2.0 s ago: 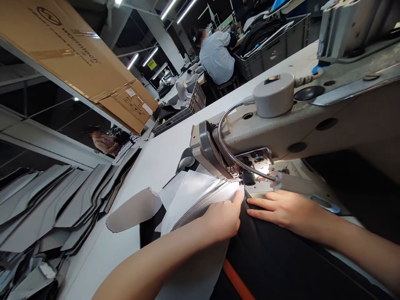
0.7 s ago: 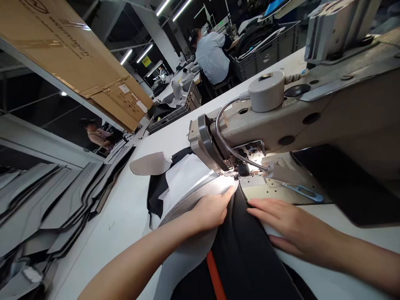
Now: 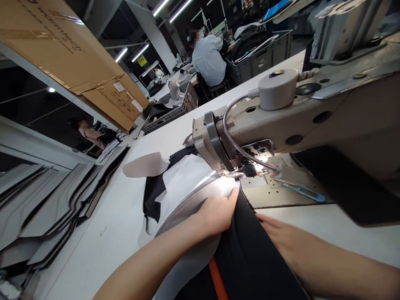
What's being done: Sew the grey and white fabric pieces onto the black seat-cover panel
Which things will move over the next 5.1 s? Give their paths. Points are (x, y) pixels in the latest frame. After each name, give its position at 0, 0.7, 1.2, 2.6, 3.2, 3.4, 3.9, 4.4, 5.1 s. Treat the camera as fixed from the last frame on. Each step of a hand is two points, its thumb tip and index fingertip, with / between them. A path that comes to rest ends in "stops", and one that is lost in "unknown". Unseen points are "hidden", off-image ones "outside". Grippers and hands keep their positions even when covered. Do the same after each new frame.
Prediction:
black seat-cover panel with orange stripe: (244, 250) (249, 249) (248, 250) (160, 265) (166, 286) (161, 295) (163, 295) (254, 224) (250, 245)
grey fabric piece: (197, 250) (199, 249) (200, 242) (219, 270) (228, 280) (222, 284) (213, 280) (210, 298) (218, 281)
white fabric piece: (184, 181) (186, 180) (185, 178) (186, 214) (197, 215) (190, 216) (181, 217) (204, 230) (198, 216)
left hand: (224, 213)/(236, 187) (228, 211)/(237, 187) (233, 204)/(237, 182) (228, 297)/outside (196, 202)/(197, 204) (186, 197)/(184, 212) (177, 201)/(165, 221) (234, 203)/(239, 189) (234, 192)/(234, 183)

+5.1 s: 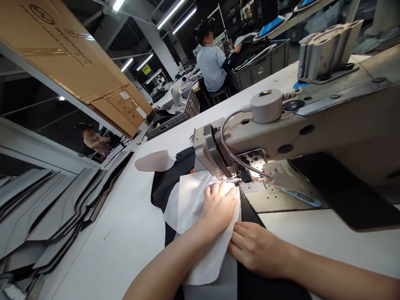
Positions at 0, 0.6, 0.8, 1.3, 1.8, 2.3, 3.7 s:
black seat-cover panel with orange stripe: (250, 250) (247, 250) (251, 260) (258, 247) (265, 249) (235, 275) (246, 257)
grey fabric piece: (219, 285) (219, 277) (225, 280) (231, 284) (233, 283) (197, 280) hidden
white fabric piece: (200, 221) (200, 219) (201, 221) (204, 226) (202, 217) (200, 198) hidden
left hand: (234, 197)/(235, 188) (238, 200)/(235, 186) (239, 203)/(234, 187) (242, 209)/(235, 189) (254, 225)/(238, 195) (232, 217)/(227, 199) unknown
right hand: (235, 246)/(234, 249) (235, 247)/(230, 249) (243, 241)/(236, 242) (252, 199)/(238, 190) (276, 224)/(253, 219) (252, 278)/(226, 261) (257, 228)/(240, 223)

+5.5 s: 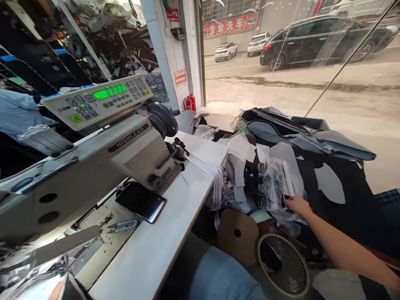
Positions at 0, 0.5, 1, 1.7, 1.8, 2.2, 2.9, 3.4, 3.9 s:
white strip with black edge: (288, 183) (194, 210) outside outside outside outside outside hidden hidden
right hand: (281, 196)/(283, 198) (209, 249)/(213, 254) outside outside outside outside outside outside outside

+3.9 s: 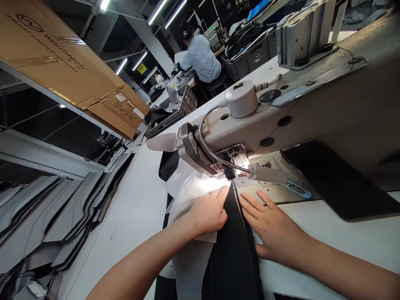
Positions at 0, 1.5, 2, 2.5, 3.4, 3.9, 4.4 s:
black seat-cover panel with orange stripe: (231, 254) (241, 250) (228, 255) (233, 259) (230, 268) (228, 274) (222, 263)
grey fabric piece: (191, 262) (208, 259) (200, 260) (200, 264) (200, 271) (198, 279) (203, 244)
white fabric piece: (191, 196) (194, 191) (194, 189) (195, 191) (196, 194) (196, 195) (193, 186)
left hand: (223, 211)/(226, 187) (226, 202)/(233, 185) (223, 207)/(229, 186) unknown
right hand: (243, 243)/(234, 210) (255, 236)/(248, 238) unknown

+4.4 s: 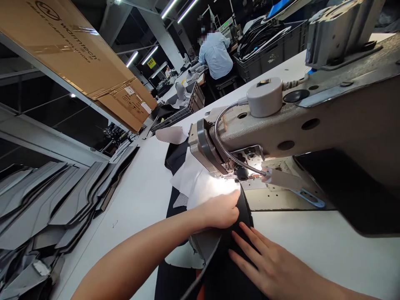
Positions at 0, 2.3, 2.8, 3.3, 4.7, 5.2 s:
black seat-cover panel with orange stripe: (225, 262) hidden hidden (220, 275) (214, 246) (210, 249)
grey fabric piece: (206, 242) hidden hidden (225, 215) (216, 212) (214, 212)
white fabric piece: (199, 183) hidden hidden (190, 178) (194, 172) (192, 172)

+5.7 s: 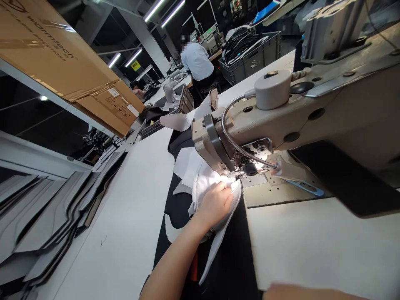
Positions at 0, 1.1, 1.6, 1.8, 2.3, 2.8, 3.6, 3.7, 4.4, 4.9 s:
black seat-cover panel with orange stripe: (228, 254) (207, 259) (219, 249) (220, 243) (220, 254) (225, 245) (224, 237) (224, 238) (228, 245) (206, 257)
grey fabric piece: (222, 225) (234, 243) (248, 236) (245, 222) (244, 223) (221, 197) (220, 191) (221, 191) (229, 207) (237, 220)
white fabric piece: (189, 169) (188, 167) (188, 164) stops
left hand: (229, 194)/(229, 202) (223, 199)/(232, 200) (231, 187)/(234, 191) (233, 189)/(234, 191) (234, 215)/(239, 197) (225, 194)/(227, 191) (231, 196)/(232, 197) (231, 196)/(232, 197) (235, 209)/(243, 197) (237, 217)/(245, 200)
right hand: outside/(237, 296) (251, 237)/(236, 230) (258, 217)/(241, 213) (259, 207)/(245, 209) (267, 232)/(248, 222) (259, 225)/(258, 235) (255, 201)/(251, 209) (257, 197)/(251, 204) (264, 269)/(264, 268) (227, 270)/(218, 263)

